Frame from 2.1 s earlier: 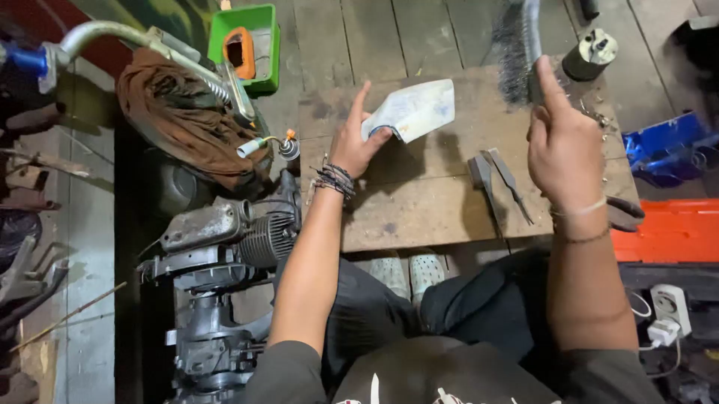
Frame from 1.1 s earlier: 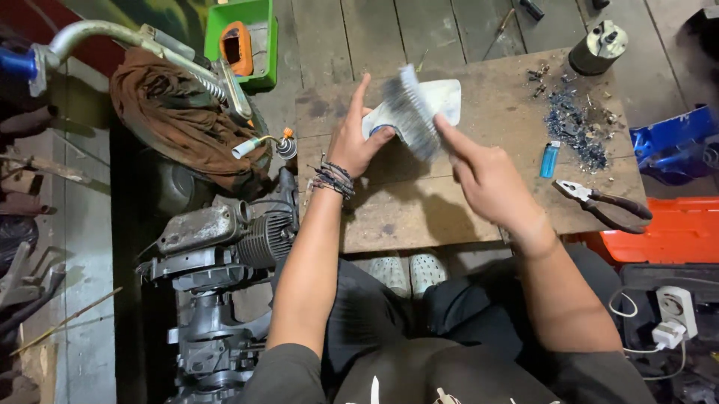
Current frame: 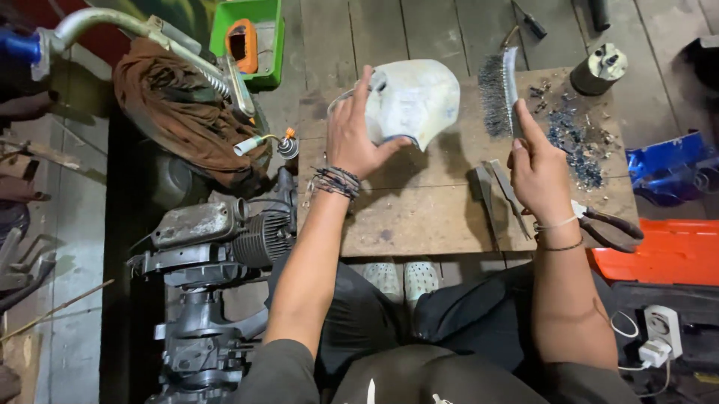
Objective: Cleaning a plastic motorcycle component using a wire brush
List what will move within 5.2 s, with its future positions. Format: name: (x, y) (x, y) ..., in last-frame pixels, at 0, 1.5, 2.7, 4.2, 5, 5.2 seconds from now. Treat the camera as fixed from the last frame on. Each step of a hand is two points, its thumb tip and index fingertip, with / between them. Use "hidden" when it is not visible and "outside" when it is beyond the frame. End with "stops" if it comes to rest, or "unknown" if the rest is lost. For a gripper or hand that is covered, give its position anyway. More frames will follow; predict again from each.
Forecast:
white plastic motorcycle handlebar cover: (402, 101) (412, 127) (420, 127) (418, 117) (413, 123) (411, 126)
wire brush: (502, 95) (451, 128) (468, 123) (490, 118) (464, 119) (440, 134)
left hand: (409, 140)/(366, 69) (439, 170)/(404, 84) (442, 174)/(413, 88) (435, 163)/(406, 86) (428, 177)/(407, 86) (432, 171)/(404, 83)
right hand: (520, 144)/(520, 101) (478, 169)/(467, 133) (484, 163)/(475, 123) (500, 151)/(498, 114) (488, 156)/(476, 120) (471, 170)/(458, 137)

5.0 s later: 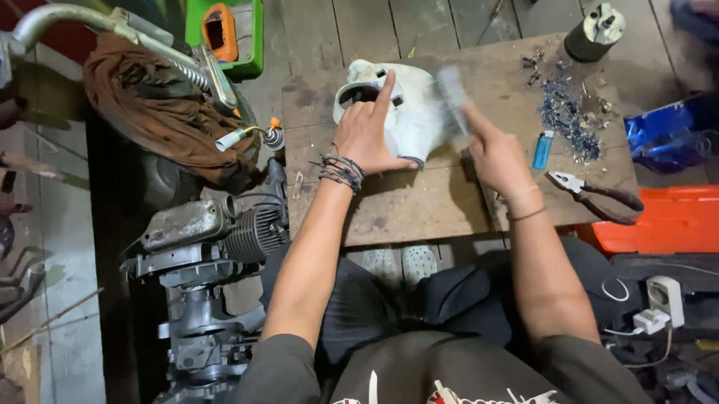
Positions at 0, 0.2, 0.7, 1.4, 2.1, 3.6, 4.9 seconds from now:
white plastic motorcycle handlebar cover: (399, 110) (397, 114) (398, 112) (402, 111) (407, 124) (404, 125) (414, 135)
wire brush: (452, 103) (427, 121) (467, 112) (451, 136) (452, 120) (477, 96) (475, 124)
left hand: (419, 165)/(390, 71) (423, 160)/(386, 69) (421, 165)/(386, 73) (421, 164)/(394, 73) (424, 172)/(400, 75) (419, 179)/(400, 84) (422, 191)/(426, 111)
right hand: (479, 140)/(464, 103) (461, 157)/(447, 123) (503, 149)/(485, 112) (487, 162)/(465, 132) (473, 150)/(463, 123) (492, 134)/(487, 95) (490, 149)/(480, 117)

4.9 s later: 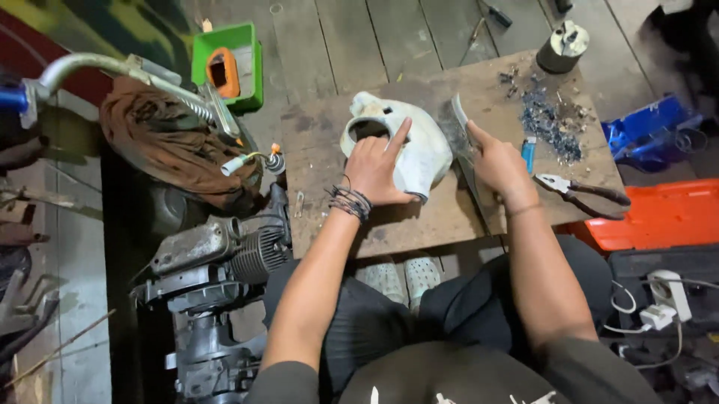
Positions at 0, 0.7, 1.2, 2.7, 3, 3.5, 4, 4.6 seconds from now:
wire brush: (458, 128) (454, 119) (431, 128) (457, 125) (453, 122) (430, 117) (458, 123) (434, 126)
left hand: (414, 193)/(411, 116) (405, 190)/(394, 136) (411, 191)/(401, 131) (405, 195)/(397, 133) (396, 194)/(399, 137) (401, 194)/(408, 137) (392, 193)/(404, 141) (394, 195)/(406, 140)
right hand: (474, 149)/(463, 121) (472, 148)/(461, 116) (454, 152)/(438, 122) (477, 149)/(467, 122) (470, 152)/(462, 117) (452, 154)/(438, 122) (474, 142)/(467, 119) (452, 153)/(442, 126)

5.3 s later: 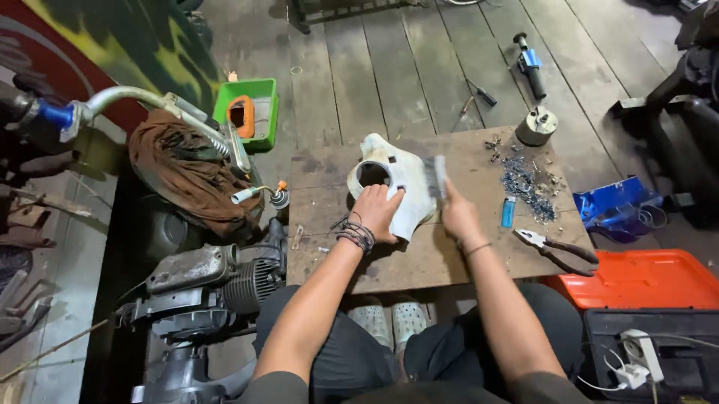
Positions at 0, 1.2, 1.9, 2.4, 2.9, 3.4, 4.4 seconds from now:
white plastic motorcycle handlebar cover: (395, 182) (387, 190) (387, 189) (386, 188) (384, 185) (382, 185) (384, 193)
wire brush: (436, 180) (427, 187) (445, 170) (426, 189) (424, 198) (422, 196) (416, 191)
left hand: (393, 240)/(402, 191) (378, 251)/(391, 203) (384, 252)/(397, 197) (381, 253)/(390, 200) (383, 251)/(395, 195) (383, 249)/(402, 186) (374, 243)/(377, 182)
right hand: (447, 206)/(443, 176) (437, 214)/(439, 186) (453, 192)/(451, 180) (425, 221)/(433, 194) (428, 230)/(433, 204) (426, 229)/(432, 200) (421, 229)/(424, 196)

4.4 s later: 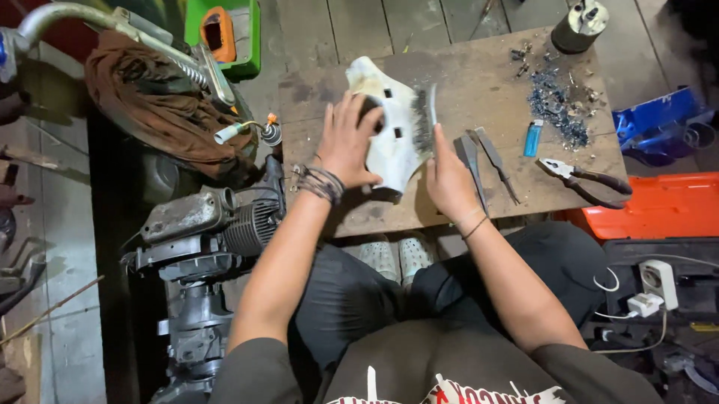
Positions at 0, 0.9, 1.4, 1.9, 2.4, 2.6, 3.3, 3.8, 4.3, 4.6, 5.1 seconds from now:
white plastic motorcycle handlebar cover: (389, 123) (374, 139) (394, 126) (392, 119) (402, 120) (401, 116) (392, 121) (397, 114) (397, 122) (400, 115) (402, 114)
wire brush: (427, 119) (411, 133) (445, 123) (414, 140) (433, 109) (430, 136) (409, 107) (421, 144) (460, 104) (425, 163) (424, 137)
left hand: (379, 183)/(380, 109) (353, 176)/(333, 114) (387, 151)/(362, 82) (381, 150)/(358, 92) (406, 138)/(385, 80) (402, 136)/(380, 77) (388, 144)/(369, 80) (394, 144)/(373, 82) (389, 142)/(369, 85) (395, 139)/(373, 82) (401, 135)/(382, 79)
right hand: (433, 165)/(437, 125) (420, 173)/(422, 137) (450, 173)/(455, 129) (423, 195)/(419, 153) (441, 157)/(444, 112) (440, 184)/(441, 141) (425, 157)/(419, 114) (431, 196)/(430, 153) (459, 143)/(474, 106) (443, 212)/(439, 168) (431, 186)/(435, 144)

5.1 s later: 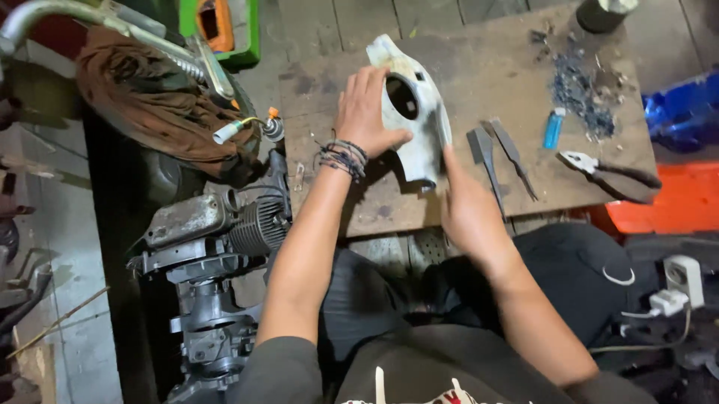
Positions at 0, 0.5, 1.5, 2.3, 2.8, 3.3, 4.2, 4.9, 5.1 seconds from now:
wire brush: (437, 137) (431, 112) (476, 96) (428, 106) (453, 88) (451, 89) (434, 91) (458, 89) (415, 108)
left hand: (410, 133)/(390, 72) (399, 140)/(378, 73) (401, 142)/(380, 76) (398, 144)/(378, 79) (401, 144)/(380, 77) (397, 145)/(378, 78) stops
right hand: (445, 191)/(449, 144) (437, 161)/(442, 115) (493, 158)/(487, 101) (452, 151)/(442, 110) (467, 138)/(461, 93) (462, 136)/(455, 93) (461, 136)/(452, 96) (464, 133)/(461, 92) (442, 156)/(430, 117)

